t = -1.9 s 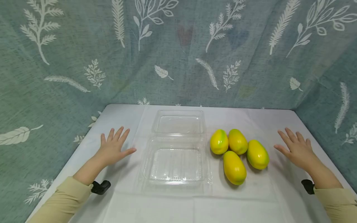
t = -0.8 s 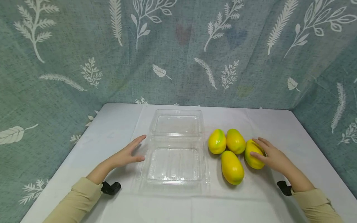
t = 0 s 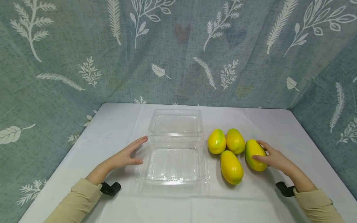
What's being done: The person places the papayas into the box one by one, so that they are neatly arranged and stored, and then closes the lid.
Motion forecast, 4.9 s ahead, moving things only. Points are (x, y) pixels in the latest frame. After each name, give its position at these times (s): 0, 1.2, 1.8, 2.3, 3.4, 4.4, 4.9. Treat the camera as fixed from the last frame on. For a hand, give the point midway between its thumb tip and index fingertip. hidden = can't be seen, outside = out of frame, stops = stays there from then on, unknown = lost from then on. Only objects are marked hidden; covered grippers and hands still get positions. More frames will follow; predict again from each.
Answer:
yellow-green papaya: (256, 155) (246, 133) (232, 124) (220, 121) (192, 129) (174, 143) (169, 145)
right hand: (248, 148) (239, 125) (225, 116) (213, 114) (186, 122) (166, 137) (161, 141)

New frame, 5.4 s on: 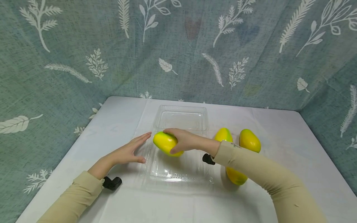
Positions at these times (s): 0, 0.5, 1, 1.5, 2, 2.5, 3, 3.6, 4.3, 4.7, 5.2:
yellow-green papaya: (237, 177) (237, 177) (237, 177) (237, 177) (237, 177) (237, 177) (237, 177) (237, 177) (242, 166) stops
right hand: (161, 141) (156, 142) (157, 142) (158, 143) (159, 140) (170, 131) (198, 131) (225, 143) (227, 156) (230, 162) (230, 161)

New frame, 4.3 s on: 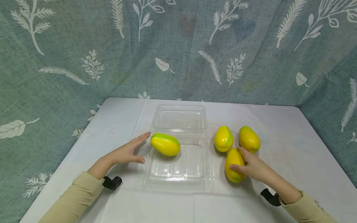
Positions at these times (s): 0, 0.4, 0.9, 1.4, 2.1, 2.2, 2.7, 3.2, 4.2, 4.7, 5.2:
yellow-green papaya: (235, 165) (236, 167) (236, 165) (232, 155) (203, 149) (199, 149) (188, 148) (178, 149) (163, 158) (160, 160) (159, 163)
right hand: (226, 155) (228, 160) (229, 159) (226, 150) (197, 146) (194, 146) (183, 144) (172, 146) (157, 156) (154, 159) (153, 163)

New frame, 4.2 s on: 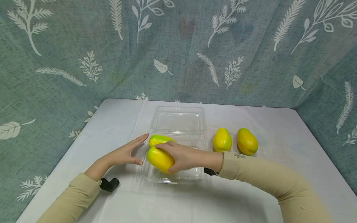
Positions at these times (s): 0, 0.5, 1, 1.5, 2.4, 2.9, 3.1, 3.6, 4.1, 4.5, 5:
yellow-green papaya: (161, 160) (158, 162) (157, 165) (158, 166) (163, 168) stops
right hand: (155, 158) (152, 161) (151, 165) (151, 165) (156, 154) (190, 124) (204, 120) (215, 129) (211, 135) (213, 137) (215, 134)

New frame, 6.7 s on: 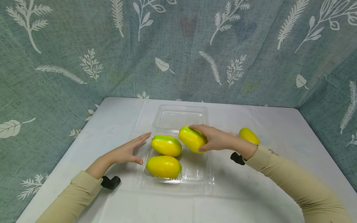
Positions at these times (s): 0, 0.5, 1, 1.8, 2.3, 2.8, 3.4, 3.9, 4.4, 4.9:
yellow-green papaya: (193, 139) (190, 143) (193, 147) (193, 144) stops
right hand: (187, 138) (185, 142) (185, 142) (188, 137) (210, 125) (232, 122) (240, 129) (240, 135) (240, 140) (239, 140)

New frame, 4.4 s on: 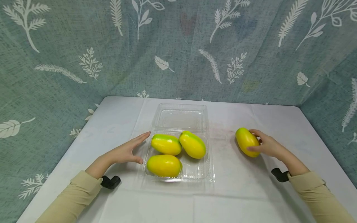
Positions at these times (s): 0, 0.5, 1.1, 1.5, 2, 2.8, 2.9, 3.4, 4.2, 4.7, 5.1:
yellow-green papaya: (248, 142) (246, 142) (242, 139) (235, 137) (222, 139) (196, 150) (195, 151) (190, 159) (190, 163) stops
right hand: (240, 139) (239, 139) (236, 136) (231, 135) (218, 138) (192, 148) (191, 149) (185, 159) stops

